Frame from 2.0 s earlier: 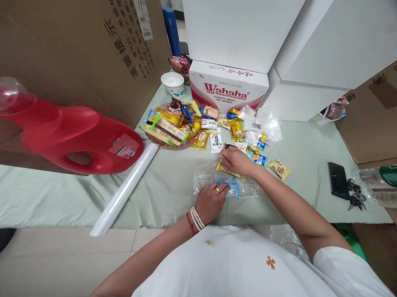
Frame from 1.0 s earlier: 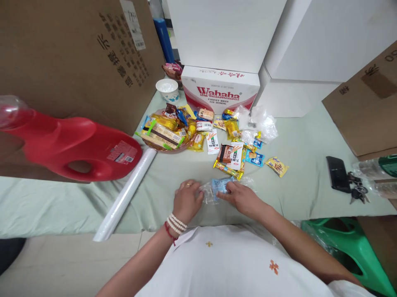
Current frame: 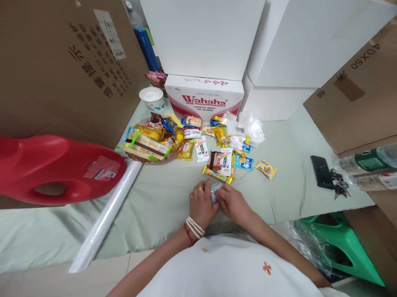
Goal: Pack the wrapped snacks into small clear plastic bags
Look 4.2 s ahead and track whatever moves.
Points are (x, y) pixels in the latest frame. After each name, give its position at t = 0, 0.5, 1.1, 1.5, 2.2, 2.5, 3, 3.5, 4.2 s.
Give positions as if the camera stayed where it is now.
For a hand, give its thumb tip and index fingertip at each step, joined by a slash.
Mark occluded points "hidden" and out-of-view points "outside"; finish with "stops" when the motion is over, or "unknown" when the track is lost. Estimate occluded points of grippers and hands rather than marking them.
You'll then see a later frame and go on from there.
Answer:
light blue snack packet: (216, 192) (218, 190) (238, 199) (244, 200) (297, 202) (227, 195) (217, 197) (286, 169) (285, 138)
clear plastic film sheet: (216, 192) (218, 190) (238, 197) (244, 198) (298, 201) (227, 195) (217, 197) (286, 169) (285, 138)
pink translucent bowl: (153, 145) (153, 145) (163, 151) (200, 135) (216, 202) (224, 207) (217, 209) (295, 174) (288, 137)
bunch of assorted wrapped snacks: (152, 139) (152, 139) (159, 146) (191, 128) (198, 145) stops
left hand: (216, 198)/(213, 185) (212, 199)/(215, 187) (183, 162)/(186, 164) (189, 146)/(187, 146) (195, 221)/(192, 218) (209, 236)/(213, 238) (173, 211)/(174, 199) (175, 207)/(175, 200) (170, 215)/(174, 211)
right hand: (220, 198)/(217, 201) (220, 196)/(221, 189) (241, 204)/(240, 198) (248, 205)/(246, 200) (304, 202)/(301, 192) (236, 187)/(228, 182) (239, 192)/(240, 180) (314, 181)/(312, 178) (255, 135)/(256, 137)

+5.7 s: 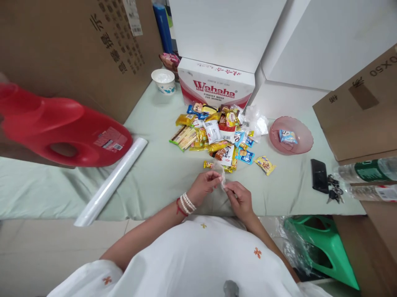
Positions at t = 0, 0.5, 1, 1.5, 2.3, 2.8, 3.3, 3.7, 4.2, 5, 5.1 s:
clear plastic film sheet: (221, 176) (224, 177) (215, 162) (213, 177) (214, 186) (205, 175) (212, 173) (220, 187) (209, 186) (213, 182) (214, 184)
left hand: (224, 177)/(220, 181) (217, 178)/(213, 181) (200, 173)/(197, 175) (201, 177)/(202, 170) (193, 161)/(193, 172) (196, 163)/(191, 164) (210, 179)/(207, 184) (210, 182)/(207, 186) (200, 176)/(195, 179) (185, 167)/(183, 171) (187, 168)/(186, 171)
right hand: (227, 190)/(222, 190) (231, 178)/(231, 180) (250, 181)/(248, 181) (226, 173)/(226, 170) (262, 193)/(262, 197) (219, 180)/(216, 183) (219, 176)/(218, 181) (234, 172)/(233, 177) (216, 179)/(218, 182) (246, 182)/(248, 182) (245, 183)/(248, 184)

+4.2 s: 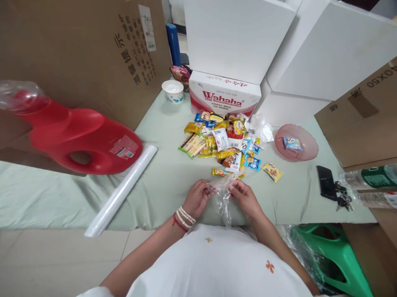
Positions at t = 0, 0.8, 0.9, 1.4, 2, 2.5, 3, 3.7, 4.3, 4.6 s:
clear plastic film sheet: (223, 193) (226, 188) (227, 190) (227, 199) (234, 198) (228, 195) (231, 201) (231, 201) (230, 189) (224, 186)
white and brown snack packet: (221, 139) (221, 139) (221, 139) (221, 139) (221, 139) (221, 139) (218, 137) (231, 191) stops
left hand: (211, 183)/(206, 186) (197, 174)/(193, 178) (198, 174)/(197, 178) (197, 178)/(193, 184) (218, 195)/(221, 177) (212, 189)/(214, 175) (212, 193)/(212, 176) (197, 206)/(208, 190) (206, 183)/(199, 192) (194, 180)/(195, 176)
right hand: (228, 186)/(230, 189) (256, 188)/(257, 189) (255, 190)/(257, 190) (256, 192)/(256, 196) (243, 183)/(242, 185) (240, 211)/(234, 201) (217, 143)/(225, 138) (244, 216)/(241, 195) (254, 191)/(252, 194) (248, 188)/(251, 194)

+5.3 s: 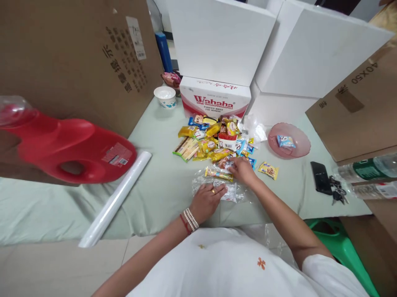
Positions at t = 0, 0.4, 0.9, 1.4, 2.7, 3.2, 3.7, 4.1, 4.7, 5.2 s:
clear plastic film sheet: (223, 183) (219, 191) (216, 190) (237, 191) (239, 192) (267, 171) (253, 167) (253, 168) (268, 155) (281, 146)
white and brown snack packet: (228, 191) (221, 191) (220, 191) (235, 191) (239, 192) (267, 171) (253, 167) (253, 168) (268, 154) (281, 145)
left hand: (219, 198)/(227, 191) (213, 201)/(222, 199) (206, 188)/(202, 192) (227, 194)/(231, 193) (235, 200)/(241, 188) (202, 195)/(203, 189) (248, 177)/(249, 160) (253, 191)/(258, 170) (235, 187)/(237, 174) (172, 208)/(173, 203)
right hand: (230, 167)/(229, 161) (229, 200)/(220, 199) (229, 199)/(220, 201) (245, 189)/(246, 182) (247, 186)/(234, 189) (272, 170)/(269, 168) (271, 160)/(258, 164) (258, 171)/(254, 166) (275, 155)/(274, 154) (281, 135)/(284, 140)

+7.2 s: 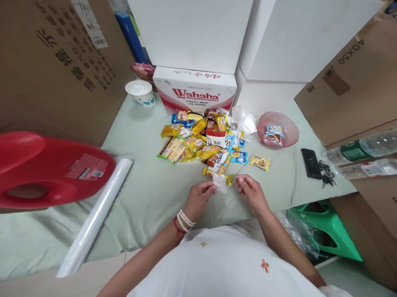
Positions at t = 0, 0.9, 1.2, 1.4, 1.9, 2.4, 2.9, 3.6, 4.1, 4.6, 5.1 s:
clear plastic film sheet: (220, 181) (223, 192) (220, 176) (226, 187) (216, 186) (232, 178) (239, 182) (234, 185) (211, 176) (215, 180) (222, 190)
left hand: (218, 186)/(218, 189) (214, 179)/(215, 187) (213, 182)/(209, 184) (220, 190)/(216, 193) (210, 184)/(204, 179) (205, 177)/(207, 179) (233, 191)/(227, 172) (214, 207)/(213, 198) (202, 171)/(199, 175) (223, 184)/(221, 170) (197, 201)/(188, 198)
right hand: (236, 180)/(234, 181) (230, 193)/(230, 196) (238, 188)/(237, 192) (239, 183)/(236, 181) (225, 181)/(227, 184) (243, 169)/(242, 170) (228, 178)/(227, 173) (230, 164)/(230, 164) (226, 169)/(228, 173) (220, 179)/(219, 181) (251, 175)/(249, 176)

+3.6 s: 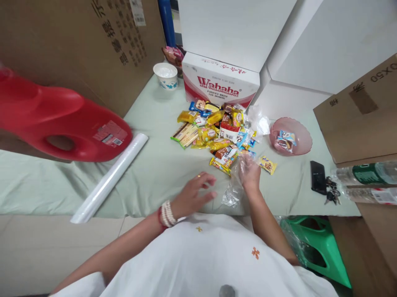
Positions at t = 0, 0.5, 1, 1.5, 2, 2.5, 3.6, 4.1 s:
clear plastic film sheet: (239, 180) (219, 166) (224, 169) (228, 180) (223, 181) (220, 188) (225, 191) (225, 191)
red and white snack packet: (230, 132) (230, 132) (230, 132) (230, 132) (230, 132) (230, 132) (230, 132) (241, 147)
left hand: (218, 195)/(217, 186) (211, 159)/(207, 163) (230, 175)/(229, 163) (203, 185)/(194, 182) (200, 172)/(192, 171) (193, 181)/(188, 178) (204, 191)/(205, 174) (201, 190)/(202, 172)
right hand: (238, 159)/(237, 160) (235, 163)/(234, 168) (229, 169)/(226, 172) (258, 173)/(255, 175) (247, 166)/(246, 168) (250, 168)/(249, 171) (253, 166)/(248, 165) (249, 146)/(250, 146)

